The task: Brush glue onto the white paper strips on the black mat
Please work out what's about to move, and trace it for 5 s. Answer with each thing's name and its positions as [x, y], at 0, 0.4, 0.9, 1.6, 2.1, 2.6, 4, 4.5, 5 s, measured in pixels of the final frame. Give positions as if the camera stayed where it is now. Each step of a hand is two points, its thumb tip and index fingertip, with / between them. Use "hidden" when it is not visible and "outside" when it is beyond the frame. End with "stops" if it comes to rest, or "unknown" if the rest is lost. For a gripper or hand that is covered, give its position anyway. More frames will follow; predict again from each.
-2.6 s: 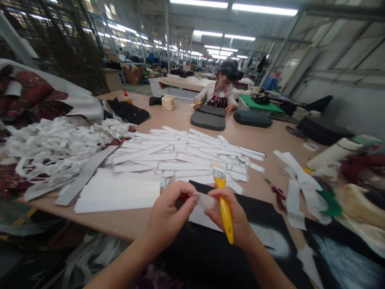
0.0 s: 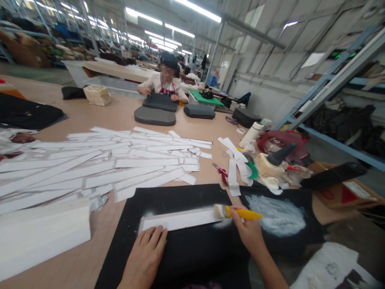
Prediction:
yellow-handled glue brush: [237, 213] [202, 201] [140, 225] [248, 201] [252, 212] [237, 214] [226, 220] [227, 215] [227, 216]
white paper strip: [180, 220] [180, 220] [180, 220] [180, 220] [180, 220] [176, 222] [162, 186] [142, 103] [192, 149]
left hand: [159, 242]/[168, 231] [169, 243]/[175, 230] [175, 248]/[178, 232] [185, 229]/[186, 230] [220, 217]/[219, 220] [212, 214]/[215, 218] [166, 159]/[164, 162] [170, 101]/[168, 101] [205, 174]/[206, 171]
right hand: [235, 210]/[232, 210] [201, 203]/[200, 202] [136, 221]/[143, 218] [243, 198]/[244, 203] [249, 209]/[245, 208] [235, 214]/[230, 205] [224, 221]/[219, 214] stops

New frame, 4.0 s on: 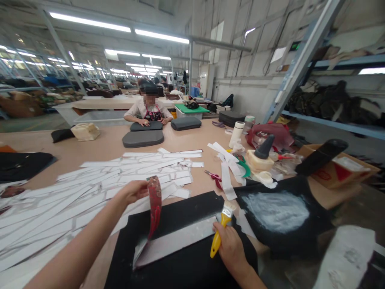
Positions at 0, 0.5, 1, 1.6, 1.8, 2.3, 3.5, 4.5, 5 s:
yellow-handled glue brush: [221, 229] [223, 223] [223, 224] [147, 237] [149, 238] [197, 228] [91, 271] [75, 287] [99, 247]
white paper strip: [155, 207] [122, 131] [180, 161] stops
white paper strip: hidden hidden hidden hidden hidden hidden outside outside [40, 285]
left hand: [152, 179]/[150, 183] [144, 125]/[144, 125] [195, 184]/[196, 181] [148, 281]/[152, 264] [150, 278]/[154, 262] [149, 280]/[153, 263] outside unknown
right hand: [219, 231]/[213, 224] [218, 232]/[214, 226] [220, 233]/[213, 227] [140, 239]/[140, 239] [142, 243]/[145, 242] [194, 230]/[193, 226] [95, 272]/[79, 276] outside [70, 284]/[78, 254]

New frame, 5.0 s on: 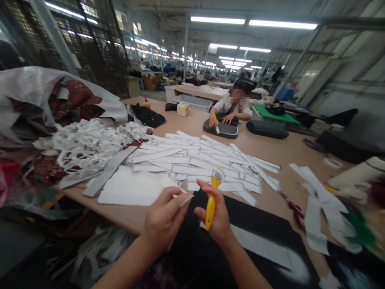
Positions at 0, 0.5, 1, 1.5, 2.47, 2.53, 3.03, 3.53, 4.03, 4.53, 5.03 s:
yellow-handled glue brush: [213, 198] [303, 249] [296, 250] [295, 252] [251, 237] [262, 239] [340, 277] [212, 202] [238, 217] [366, 284] [342, 272]
white paper strip: [188, 197] [248, 237] [244, 238] [239, 237] stops
left hand: [182, 202]/[188, 195] [211, 210]/[208, 214] [205, 221]/[203, 223] [205, 220]/[202, 224] [214, 240]/[223, 237] [211, 240]/[222, 237] [214, 241]/[223, 237] [232, 259]/[233, 246] [229, 258]/[233, 245] [285, 259]/[285, 264] [287, 253]/[285, 259]
right hand: [195, 208]/[201, 193] [288, 252]/[286, 242] [283, 253]/[282, 244] [289, 255]/[283, 245] [258, 235]/[251, 233] [267, 235]/[260, 235] [324, 264]/[320, 265] [208, 206]/[210, 207] [238, 213]/[240, 218] [362, 276]/[349, 272] [340, 274]/[329, 259]

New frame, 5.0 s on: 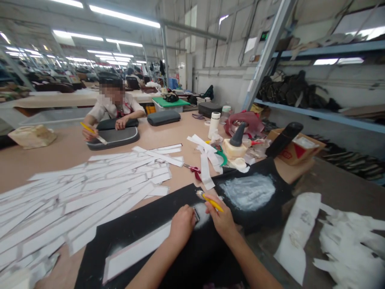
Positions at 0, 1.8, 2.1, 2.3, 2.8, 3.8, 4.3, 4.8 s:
yellow-handled glue brush: [209, 201] hidden hidden hidden [172, 223] [110, 248] [206, 201] [120, 245]
white paper strip: [144, 247] [59, 195] [36, 198] [54, 175] hidden hidden hidden hidden
left hand: [192, 214]/[194, 219] [98, 190]/[105, 179] [51, 187]/[47, 181] [58, 176]/[55, 173] [115, 202]/[119, 194] [132, 286]/[124, 271] [125, 287]/[125, 271] outside

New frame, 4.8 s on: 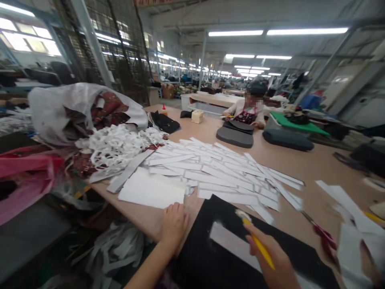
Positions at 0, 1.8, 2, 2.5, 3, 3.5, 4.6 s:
yellow-handled glue brush: [254, 238] [181, 208] [212, 196] [319, 274] outside outside [270, 255]
white paper strip: [149, 197] [84, 172] [175, 162] [263, 240] [263, 263] [261, 261] [249, 252]
left hand: [187, 213]/[186, 211] [46, 138]/[53, 132] [181, 182]/[181, 182] [229, 204]/[224, 207] [218, 231]/[215, 233] [218, 231]/[215, 234] [229, 255]/[236, 252]
right hand: [254, 245]/[250, 229] [182, 217]/[177, 213] [197, 206]/[202, 193] [303, 278]/[299, 261] outside/[315, 280] outside/[310, 279] [268, 249]/[262, 246]

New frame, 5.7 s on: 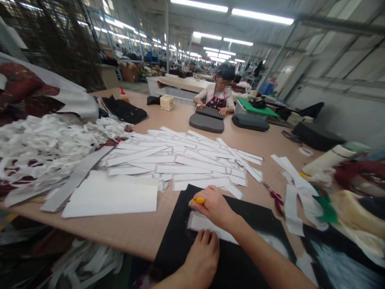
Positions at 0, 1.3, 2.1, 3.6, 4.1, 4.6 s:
yellow-handled glue brush: [197, 202] [326, 260] [316, 260] [287, 249] [284, 247] hidden
white paper strip: [221, 231] [221, 231] [221, 231] [222, 228] [174, 176] [167, 140]
left hand: [216, 254]/[218, 241] [266, 244]/[263, 249] [273, 243]/[269, 246] [264, 236]/[264, 241] [152, 170]/[155, 163] [149, 133]/[149, 131]
right hand: [192, 206]/[195, 206] [326, 260]/[314, 251] [313, 260]/[307, 245] [284, 262]/[279, 238] [278, 254]/[273, 237] unknown

